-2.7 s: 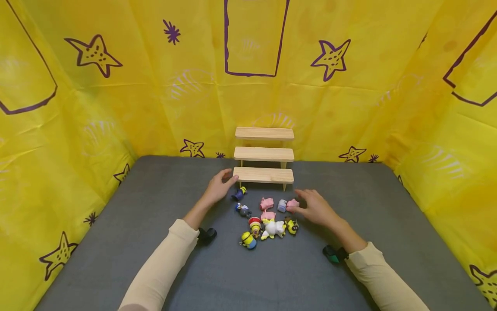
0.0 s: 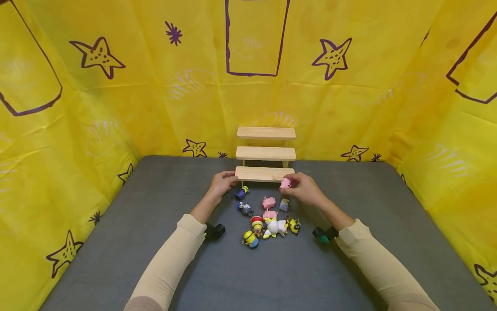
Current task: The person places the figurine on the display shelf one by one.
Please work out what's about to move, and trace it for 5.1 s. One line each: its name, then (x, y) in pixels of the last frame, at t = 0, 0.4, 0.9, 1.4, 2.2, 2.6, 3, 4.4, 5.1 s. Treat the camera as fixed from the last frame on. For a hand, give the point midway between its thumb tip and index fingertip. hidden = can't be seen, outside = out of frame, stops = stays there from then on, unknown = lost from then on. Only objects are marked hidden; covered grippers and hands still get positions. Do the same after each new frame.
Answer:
pink pig figurine: (285, 183) (277, 176) (265, 172) (256, 170) (247, 169) stops
right hand: (280, 186) (274, 180) (260, 173) (250, 173) (241, 172) (240, 172) (241, 171) (278, 198) (281, 210)

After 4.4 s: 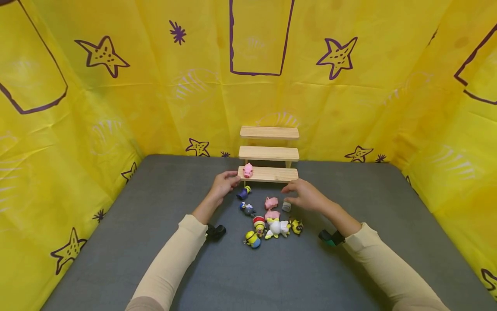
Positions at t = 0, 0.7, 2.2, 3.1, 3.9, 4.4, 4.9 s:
small blue-gray figurine: (287, 206) (287, 206) (287, 203) (287, 183) (280, 172) (277, 169) (270, 167)
right hand: (281, 199) (284, 210) (283, 206) (283, 184) (276, 173) (273, 169) (266, 168)

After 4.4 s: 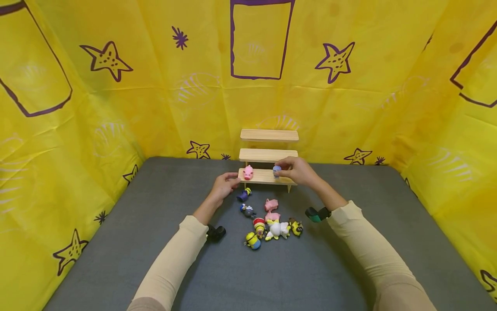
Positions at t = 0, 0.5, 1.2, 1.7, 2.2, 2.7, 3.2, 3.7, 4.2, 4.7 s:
small blue-gray figurine: (276, 171) (269, 169) (262, 169) stops
right hand: (273, 170) (266, 170) (258, 170) (256, 172) (258, 169) (267, 182) (275, 196) (269, 204) (264, 208) (266, 207)

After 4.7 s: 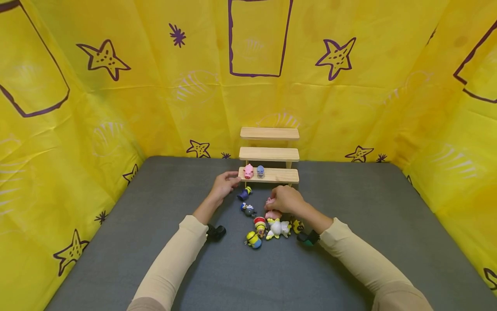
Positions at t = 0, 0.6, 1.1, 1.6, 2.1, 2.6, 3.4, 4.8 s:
pink pig figurine: (270, 202) (272, 189) (273, 177) (273, 174) stops
right hand: (266, 206) (267, 191) (269, 179) (270, 174) (272, 174) (277, 181) (270, 209) (267, 217)

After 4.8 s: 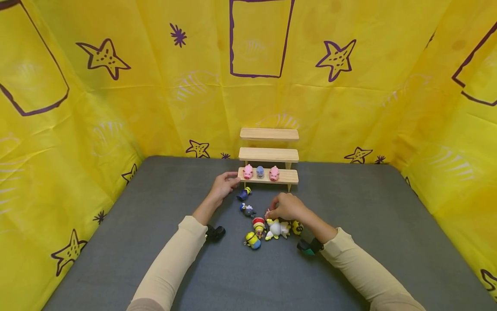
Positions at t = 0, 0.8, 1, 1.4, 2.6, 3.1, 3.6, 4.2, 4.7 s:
pink pig figurine: (270, 213) (271, 213) (271, 214) (272, 212) (284, 180) (288, 174) stops
right hand: (266, 218) (266, 218) (266, 218) (267, 217) (279, 180) (284, 174) (288, 174) (291, 168) (300, 178)

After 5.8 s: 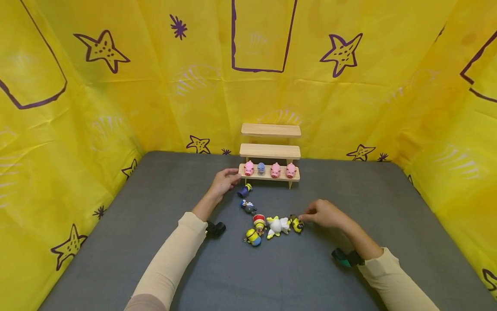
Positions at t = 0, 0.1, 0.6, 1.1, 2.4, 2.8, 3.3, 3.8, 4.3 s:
yellow and brown minion figurine: (297, 225) (297, 225) (295, 225) (293, 226) (294, 218) (295, 215) (297, 208) (297, 202) (299, 194)
right hand: (300, 222) (300, 225) (298, 227) (295, 226) (298, 223) (299, 219) (300, 210) (300, 204) (304, 194)

